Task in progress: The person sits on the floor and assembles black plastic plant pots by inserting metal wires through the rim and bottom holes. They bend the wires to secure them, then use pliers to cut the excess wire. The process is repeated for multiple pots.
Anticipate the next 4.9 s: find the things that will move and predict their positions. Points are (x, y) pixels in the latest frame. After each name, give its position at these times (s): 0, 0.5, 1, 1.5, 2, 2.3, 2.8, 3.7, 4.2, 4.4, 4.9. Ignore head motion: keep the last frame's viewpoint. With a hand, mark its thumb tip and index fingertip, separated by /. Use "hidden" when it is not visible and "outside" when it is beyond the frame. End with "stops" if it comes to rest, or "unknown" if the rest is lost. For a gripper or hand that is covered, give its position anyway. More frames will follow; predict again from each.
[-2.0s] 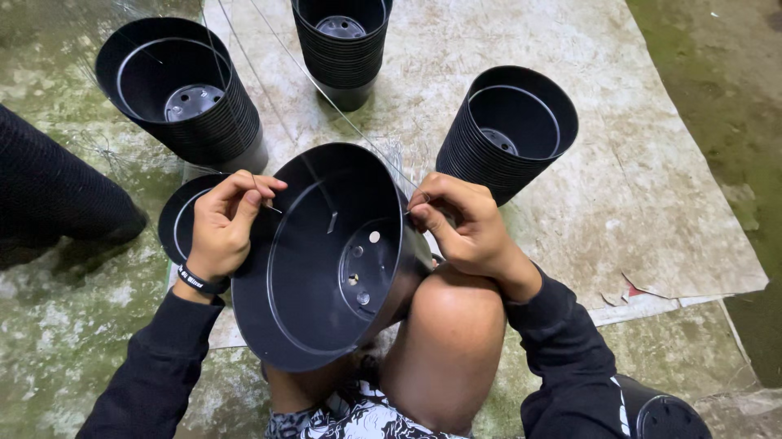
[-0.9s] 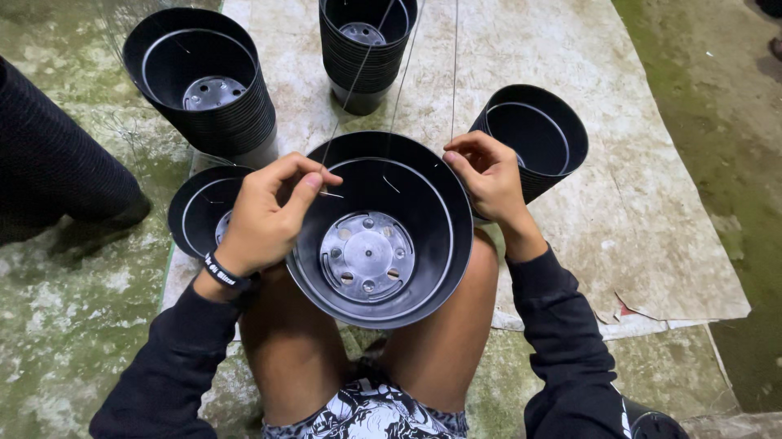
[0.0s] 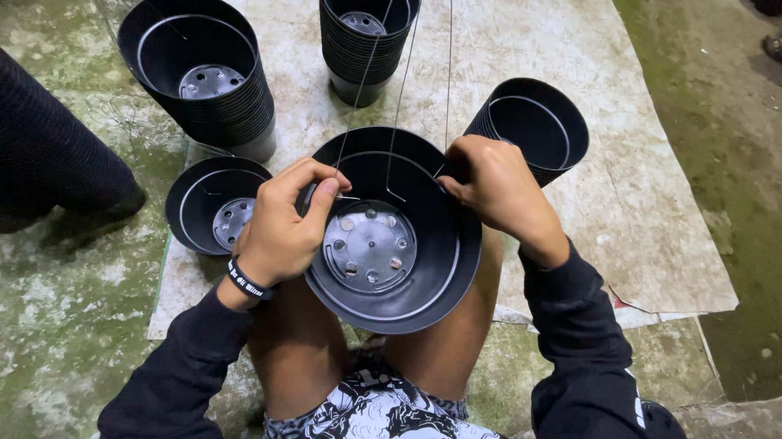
black plastic plant pot: (385, 232) (386, 227) (387, 229) (390, 221) (359, 204) (367, 213) (367, 212) (376, 212) (374, 228) (374, 243) (391, 249)
three-strand wire hanger: (401, 79) (392, 72) (402, 78) (364, 76) (311, 82) (324, 89) (324, 90) (317, 117) (336, 142) (341, 162) (383, 188)
left hand: (335, 181)/(341, 183) (334, 169)/(342, 173) (326, 176)/(335, 177) (282, 175)/(272, 167) (299, 177)/(291, 170) (330, 181)/(322, 171) (329, 181)/(323, 173) (349, 238)/(343, 220) (369, 276)/(357, 261) (374, 298)/(365, 284) (380, 300)/(376, 292)
right hand: (443, 181)/(453, 160) (430, 167)/(451, 161) (430, 158)/(452, 162) (307, 315)/(319, 279) (392, 232)/(394, 214) (407, 230)/(411, 213) (404, 228)/(407, 210) (417, 258)/(416, 243) unknown

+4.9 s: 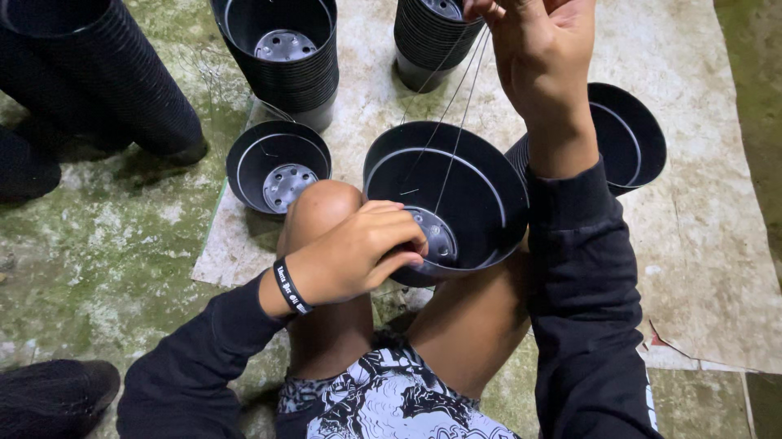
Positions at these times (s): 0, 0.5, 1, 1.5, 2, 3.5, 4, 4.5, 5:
black plastic plant pot: (445, 204) (451, 230) (447, 205) (446, 186) (432, 182) (421, 170) (420, 151) (424, 153) (451, 30)
three-strand wire hanger: (455, 116) (455, 160) (454, 117) (461, 90) (429, 77) (433, 56) (411, 41) (397, 28) outside
left hand: (419, 263)/(415, 253) (428, 276)/(413, 272) (423, 247)/(419, 240) (418, 235)/(413, 227) (415, 230)/(415, 220) (400, 224)/(413, 209) (402, 207)/(417, 188) (401, 186)/(409, 173) (421, 34)/(413, 28)
right hand: outside (487, 56)/(470, 83) outside/(469, 18) outside (458, 76)/(453, 67) (422, 166)/(426, 169) (427, 201)/(420, 170) (466, 228)/(467, 214) (453, 98)/(462, 93)

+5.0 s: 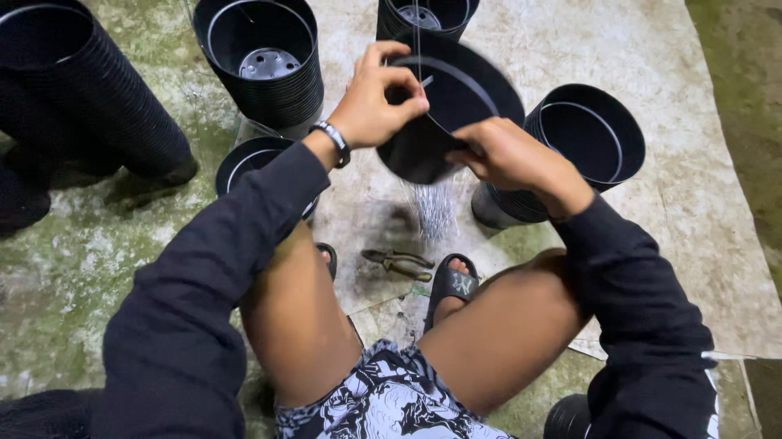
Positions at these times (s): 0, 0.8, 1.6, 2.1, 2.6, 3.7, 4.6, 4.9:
black plastic plant pot: (447, 107) (480, 151) (474, 165) (444, 220) (480, 227) (452, 316) stops
three-strand wire hanger: (418, 37) (431, 133) (448, 135) (446, 140) hidden (507, 253) (503, 256) (500, 256)
left hand: (422, 111)/(414, 106) (431, 160)/(423, 168) (429, 157)/(425, 167) (404, 171)/(416, 177) (418, 208)/(422, 206) (455, 326)/(452, 318) (463, 324)/(459, 320) (462, 323)/(460, 322)
right hand: (452, 163)/(460, 157) (450, 195)/(448, 195) (445, 199)/(448, 197) (510, 201)/(506, 217) (534, 210)/(537, 196) (475, 293)/(469, 285) (471, 308)/(470, 309) (467, 305)/(468, 307)

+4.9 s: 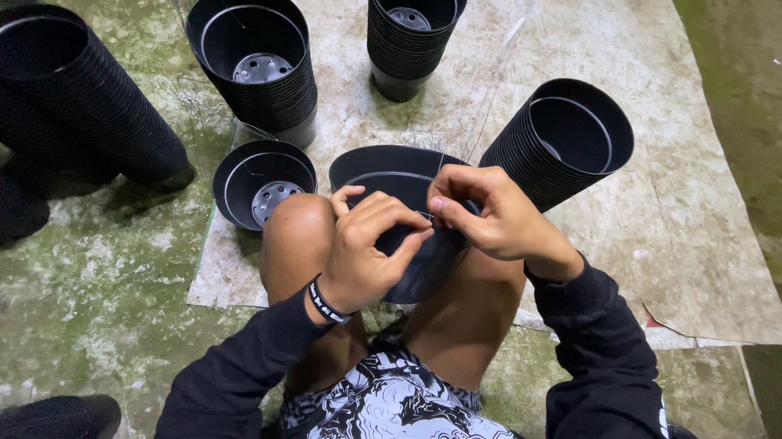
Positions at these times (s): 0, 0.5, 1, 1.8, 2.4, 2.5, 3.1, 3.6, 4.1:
black plastic plant pot: (403, 223) (404, 223) (408, 242) (415, 192) (445, 143) (444, 145) (439, 129) (426, 152) (377, 258)
three-strand wire hanger: (483, 110) (484, 106) (490, 140) (416, 119) (443, 118) (437, 122) (406, 128) (384, 154) (342, 230)
left hand: (425, 234)/(421, 230) (414, 249)/(426, 240) (432, 258)/(433, 244) (418, 171)/(411, 167) (406, 152)/(392, 145) (403, 148)/(383, 138) (393, 155)/(385, 151) (376, 158)/(371, 158) (351, 212)/(354, 206)
right hand: (433, 204)/(436, 211) (427, 205)/(430, 212) (446, 229)/(446, 232) (440, 210)/(453, 202) (420, 189)/(427, 191) (418, 186)/(423, 188) (407, 183)/(410, 186) (395, 213)/(390, 205) (439, 268)/(420, 259)

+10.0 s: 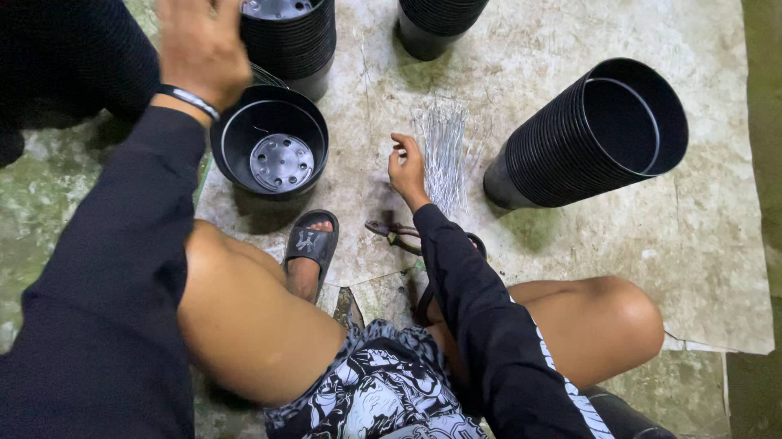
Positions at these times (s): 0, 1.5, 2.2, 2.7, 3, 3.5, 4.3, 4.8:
three-strand wire hanger: hidden hidden outside outside outside outside (373, 9) (370, 4)
left hand: (219, 34)/(235, 1) (420, 75)/(423, 52) (457, 1)/(450, 15) outside outside outside outside outside
right hand: (388, 132)/(384, 110) (471, 92)/(460, 116) (438, 63)/(439, 43) (408, 50)/(414, 43) (395, 33)/(408, 30) (421, 23)/(411, 40) (456, 143)/(469, 134) (471, 136)/(475, 141)

